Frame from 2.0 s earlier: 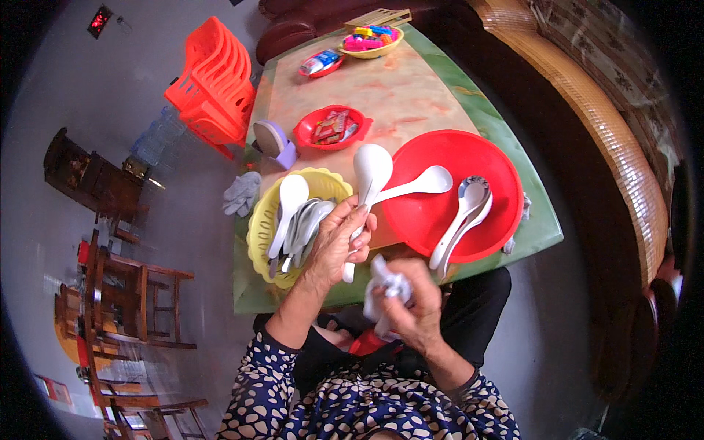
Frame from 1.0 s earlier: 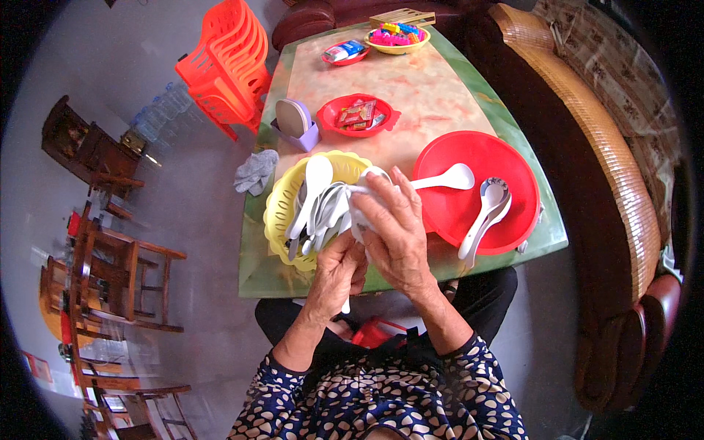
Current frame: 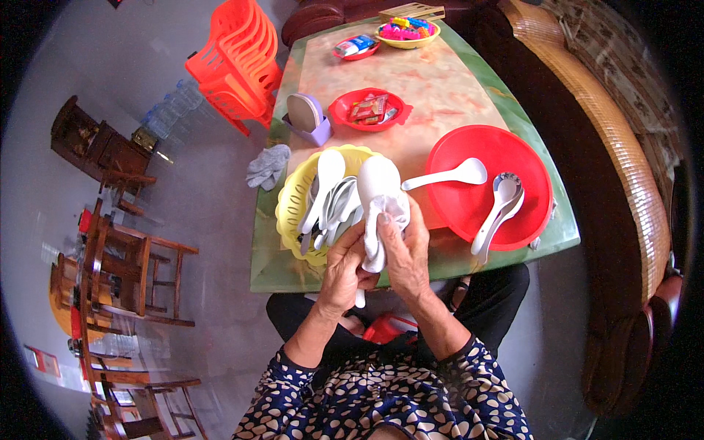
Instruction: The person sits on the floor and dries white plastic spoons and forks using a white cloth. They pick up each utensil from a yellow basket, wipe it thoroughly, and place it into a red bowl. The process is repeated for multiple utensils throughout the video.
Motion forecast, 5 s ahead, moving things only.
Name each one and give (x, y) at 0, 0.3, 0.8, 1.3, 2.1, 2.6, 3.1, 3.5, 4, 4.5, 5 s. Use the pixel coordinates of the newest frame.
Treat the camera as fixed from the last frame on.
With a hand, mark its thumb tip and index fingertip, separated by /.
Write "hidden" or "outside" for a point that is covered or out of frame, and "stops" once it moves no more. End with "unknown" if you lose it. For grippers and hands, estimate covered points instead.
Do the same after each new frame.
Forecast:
white plastic ladle: (374, 209) (378, 201) (363, 220) (360, 218) (360, 222) (360, 224) (361, 213) (351, 210) (345, 212) (321, 213) (334, 218)
white cloth: (385, 223) (381, 213) (373, 195) (362, 207) (370, 200) (364, 223) (366, 218) (359, 263) (357, 245) (360, 299) (372, 274)
left hand: (361, 236)/(371, 219) (373, 242)/(361, 217) (369, 245)/(367, 221) (361, 245)/(369, 227) (362, 243)/(372, 234) (362, 248)/(370, 236) (344, 224)/(362, 207) (336, 216)/(362, 198) (336, 217)/(353, 194) (319, 210)/(330, 189) (334, 219)/(339, 198)
right hand: (382, 215)/(384, 197) (390, 200)/(388, 192) (375, 201)/(381, 177) (370, 219)/(362, 197) (379, 211)/(378, 189) (374, 231)/(367, 212) (371, 230)/(367, 208) (372, 278)/(364, 253) (367, 258)/(358, 233) (379, 304)/(369, 286) (364, 279)/(369, 258)

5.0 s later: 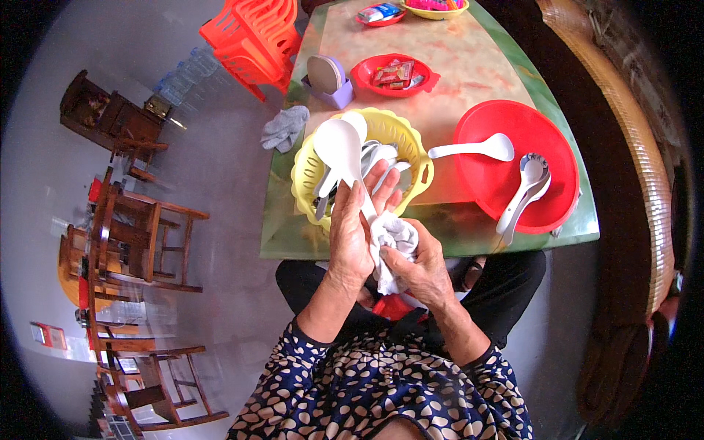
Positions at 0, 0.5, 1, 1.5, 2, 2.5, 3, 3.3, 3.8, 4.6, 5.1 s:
white plastic ladle: (355, 181) (366, 183) (383, 198) (385, 210) (383, 216) (383, 214) (367, 201) (382, 232) (378, 224) (376, 216) (366, 217)
white cloth: (392, 245) (393, 252) (403, 220) (413, 189) (393, 200) (390, 198) (421, 208) (389, 206) (411, 179) (407, 186) (396, 195)
left hand: (356, 182)/(361, 161) (372, 203)/(384, 193) (381, 229)/(384, 222) (376, 243)/(376, 240) (375, 246)/(377, 239) (377, 243)/(375, 226) (359, 223)/(372, 231) (372, 235)/(381, 256) (377, 243)/(381, 239) (373, 231)/(375, 221) (350, 224)/(378, 232)
right hand: (384, 250)/(389, 227) (399, 257)/(394, 238) (389, 218)/(401, 199) (404, 186)/(427, 168) (397, 200)/(398, 182) (392, 207)/(393, 186) (418, 219)/(423, 193) (384, 206)/(386, 170) (409, 156)/(407, 143) (410, 164)/(395, 154) (387, 208)/(398, 182)

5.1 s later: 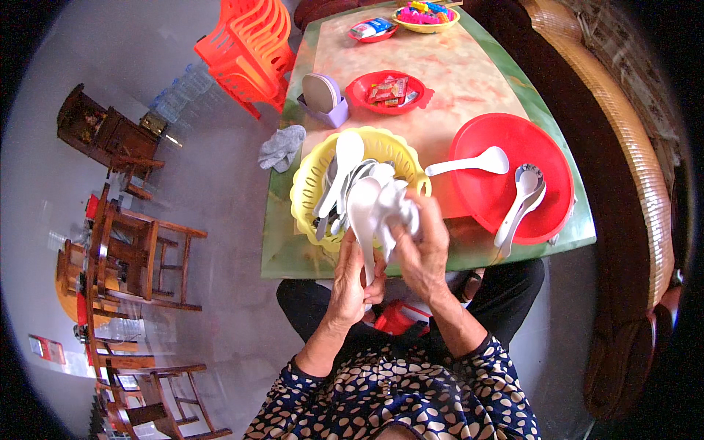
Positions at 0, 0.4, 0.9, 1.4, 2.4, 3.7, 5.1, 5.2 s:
white plastic ladle: (365, 236) (369, 238) (368, 234) (358, 227) (356, 234) (383, 253) (343, 178) (343, 177)
white cloth: (395, 214) (374, 213) (367, 244) (388, 303) (389, 294) (390, 256) (402, 286) (401, 285)
left hand: (351, 244)/(378, 250) (359, 246)/(383, 245) (353, 231)/(383, 223) (334, 219)/(365, 210) (351, 220)/(369, 222) (376, 256)/(383, 228) (339, 195)/(337, 205) (340, 195)/(337, 205)
right hand: (387, 228)/(396, 202) (376, 226)/(369, 201) (371, 252)/(371, 229) (388, 299)/(385, 278) (391, 305)/(390, 290) (393, 271)/(386, 248) (393, 286)/(398, 280) (393, 285)/(398, 280)

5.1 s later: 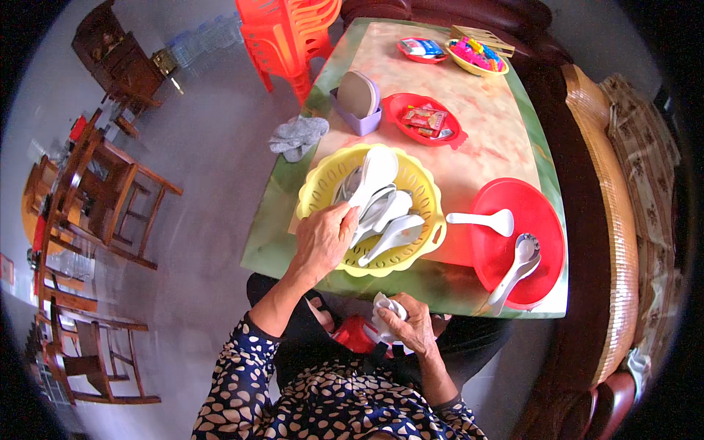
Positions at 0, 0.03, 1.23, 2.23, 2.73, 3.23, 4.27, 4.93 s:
white plastic ladle: (484, 220) (484, 220) (484, 220) (491, 218) (507, 210) (508, 218) (474, 249) (456, 257)
white cloth: (387, 315) (387, 314) (381, 317) (385, 324) (388, 318) (401, 319) (484, 260) (477, 251)
left hand: (356, 211)/(348, 219) (357, 211)/(349, 219) (391, 232)/(387, 228) (470, 226)/(469, 216) (484, 223)/(479, 220) (490, 235)/(491, 232) (440, 282)/(449, 260) (428, 292)/(435, 272)
right hand: (380, 313)/(384, 308) (380, 313)/(384, 308) (372, 317)/(377, 308) (378, 320)/(370, 316) (383, 309)/(375, 308) (400, 307)/(386, 308) (481, 274)/(497, 248) (464, 263)/(484, 242)

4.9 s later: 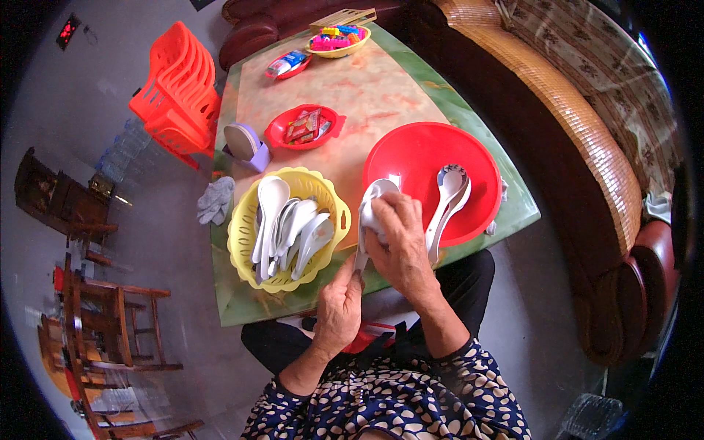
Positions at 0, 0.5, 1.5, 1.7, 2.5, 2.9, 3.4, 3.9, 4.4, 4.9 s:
white plastic ladle: (364, 231) (363, 233) (358, 240) (358, 234) (353, 239) (348, 240) (360, 259) (344, 254) (338, 243) (348, 258)
white cloth: (376, 216) (382, 197) (359, 229) (345, 259) (359, 203) (341, 276) (360, 212) (343, 214) (358, 226) (376, 202)
left hand: (358, 273)/(358, 253) (354, 276)/(354, 256) (336, 262)/(359, 260) (317, 257)/(352, 251) (355, 280)/(350, 258) (351, 274)/(334, 245) (349, 286)/(356, 263) (344, 279)/(344, 256) (335, 270)/(344, 255) (342, 279)/(351, 275)
right hand: (373, 232)/(375, 204) (386, 215)/(387, 187) (366, 247)/(361, 224) (359, 285)/(350, 260) (369, 209)/(367, 189) (347, 276)/(347, 259) (372, 204)/(376, 186) (343, 235)/(353, 201) (360, 226)/(345, 216) (377, 195)/(369, 177)

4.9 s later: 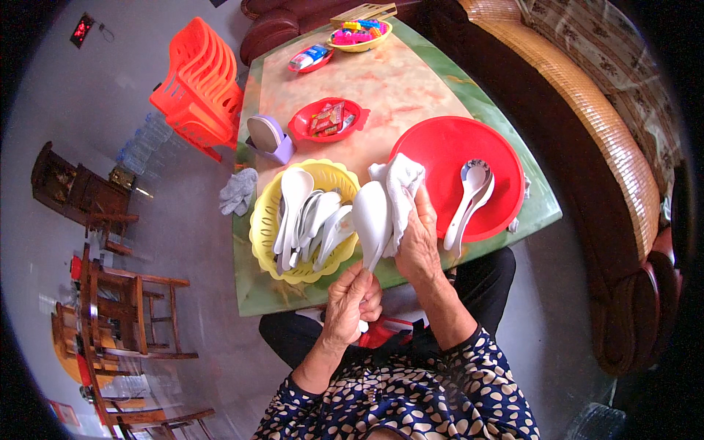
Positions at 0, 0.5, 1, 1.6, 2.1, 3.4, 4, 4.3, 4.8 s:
white plastic ladle: (371, 251) (370, 249) (367, 248) (367, 244) (362, 232) (320, 244) (310, 241) (341, 254) (331, 256)
white cloth: (400, 195) (383, 219) (373, 224) (387, 214) (378, 238) (347, 261) (358, 299) (331, 213) (339, 273)
left hand: (364, 271)/(373, 268) (365, 269)/(370, 255) (360, 268)/(368, 261) (362, 265)/(367, 249) (359, 262)/(355, 243) (295, 224)/(306, 188) (269, 214)/(298, 184) (317, 224)/(323, 195) (300, 222)/(321, 201)
right hand: (401, 188)/(393, 170) (383, 235)/(376, 218) (364, 247)/(361, 232) (392, 198)/(381, 187) (360, 237)/(359, 224) (345, 274)/(331, 250) (365, 306)/(340, 289) (340, 229)/(334, 211) (350, 276)/(340, 259)

